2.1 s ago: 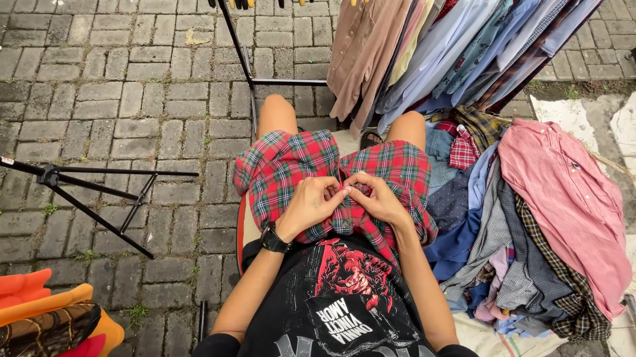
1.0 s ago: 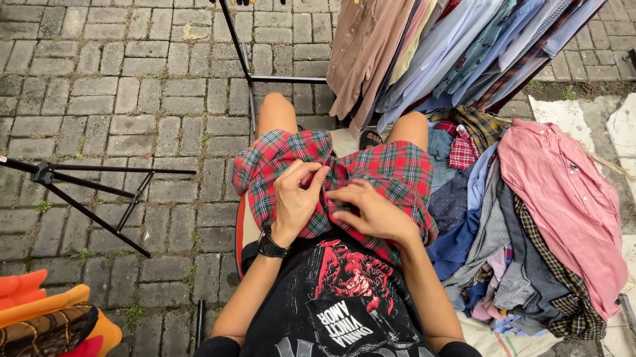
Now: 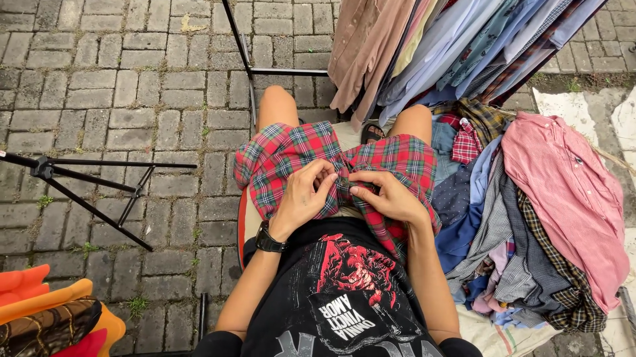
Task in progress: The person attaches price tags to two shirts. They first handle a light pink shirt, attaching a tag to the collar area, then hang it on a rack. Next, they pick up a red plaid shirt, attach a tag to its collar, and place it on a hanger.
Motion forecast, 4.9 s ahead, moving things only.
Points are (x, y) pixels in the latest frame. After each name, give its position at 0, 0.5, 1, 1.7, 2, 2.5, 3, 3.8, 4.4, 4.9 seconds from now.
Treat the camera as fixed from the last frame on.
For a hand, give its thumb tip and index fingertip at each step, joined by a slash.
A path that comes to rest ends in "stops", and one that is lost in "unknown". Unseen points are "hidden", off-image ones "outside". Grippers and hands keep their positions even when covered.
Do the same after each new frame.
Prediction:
left hand: (334, 173)/(334, 176) (347, 191)/(337, 190) (337, 181)/(338, 188) (337, 172)/(341, 170) (333, 172)/(337, 168) (361, 189)/(343, 191) (342, 183)/(342, 183) (322, 164)/(323, 171) (316, 165)/(322, 167) (347, 178)/(329, 164)
right hand: (354, 188)/(342, 181) (345, 186)/(343, 186) (344, 185)/(343, 187) (366, 168)/(352, 167) (354, 184)/(345, 181) (353, 185)/(355, 187) (346, 182)/(352, 186) (367, 166)/(363, 165) (352, 180)/(356, 181) (351, 177)/(347, 182)

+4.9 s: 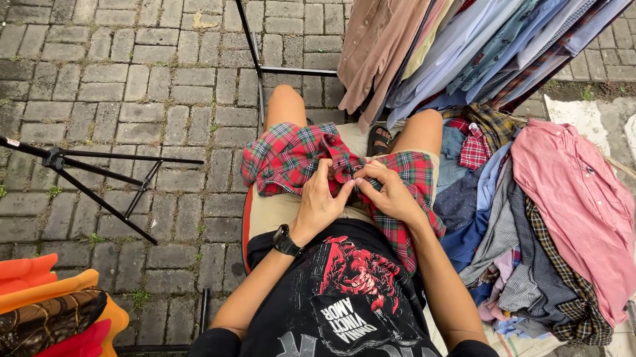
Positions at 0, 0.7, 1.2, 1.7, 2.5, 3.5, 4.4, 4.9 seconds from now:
red plaid shirt: (341, 169) (342, 167) (340, 166) (342, 168) (327, 199) (327, 202) (333, 201) (322, 183)
left hand: (353, 181)/(335, 166) (342, 179)/(336, 156) (345, 180)/(343, 170) (334, 172)/(342, 175) (223, 197)/(223, 189) (216, 163)/(230, 154) (311, 158)/(312, 152) (313, 92)/(320, 89)
right hand: (357, 179)/(352, 184) (348, 190)/(355, 181) (355, 184)/(348, 188) (358, 179)/(380, 171) (418, 205)/(405, 204) (386, 180)/(386, 183) (361, 171)/(367, 168) (341, 179)/(328, 141)

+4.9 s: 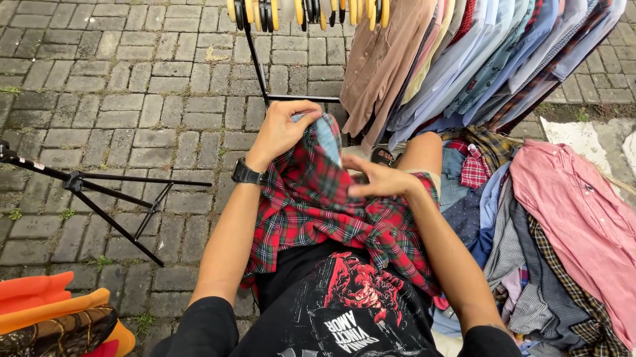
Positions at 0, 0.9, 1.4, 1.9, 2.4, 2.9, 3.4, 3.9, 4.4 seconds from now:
red plaid shirt: (328, 198) (346, 148) (332, 102) (325, 170) (330, 171) stops
wooden hanger: hidden outside outside outside outside outside outside (399, 23) (396, 121)
left hand: (320, 114)/(326, 112) (307, 18)/(299, 21) outside (303, 125)/(296, 122) (369, 75)/(371, 66) outside outside (424, 65)/(396, 48) (387, 146)/(389, 125)
right hand: (347, 194)/(334, 160) (440, 68)/(437, 55) outside (426, 146)/(425, 147) (400, 36)/(400, 28) outside outside (406, 63)/(410, 51) (400, 165)/(402, 146)

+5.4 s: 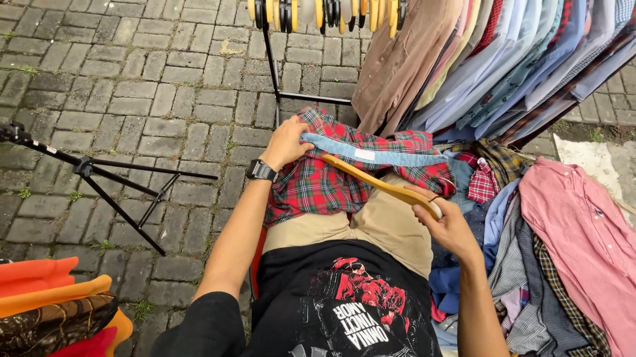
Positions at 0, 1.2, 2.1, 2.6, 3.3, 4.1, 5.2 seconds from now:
red plaid shirt: (323, 174) (322, 167) (323, 134) (329, 133) (351, 120) (389, 200) (356, 214)
wooden hanger: (409, 196) (358, 121) (373, 45) (385, 46) outside (461, 113) (367, 174)
left hand: (312, 147)/(307, 136) (353, 121)/(335, 103) (353, 58)/(333, 49) (364, 56)/(346, 47) (350, 16)/outside (375, 159)/(313, 162) (355, 205)/(353, 201)
right hand: (414, 207)/(409, 189) (373, 109)/(354, 103) (435, 36)/(433, 35) (445, 61)/(445, 40) (452, 37)/(452, 35) (503, 150)/(500, 162) (372, 207)/(371, 201)

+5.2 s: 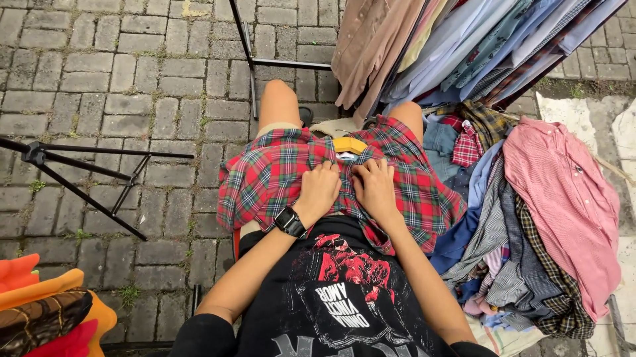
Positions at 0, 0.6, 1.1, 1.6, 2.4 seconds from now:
left hand: (337, 180)/(335, 176) (334, 168)/(335, 168) (336, 167)/(340, 163) (335, 168)/(341, 159) (334, 168)/(336, 154)
right hand: (355, 181)/(354, 174) (357, 178)/(352, 170) (342, 177)/(344, 177) (343, 173)/(345, 170) (347, 184)/(344, 181)

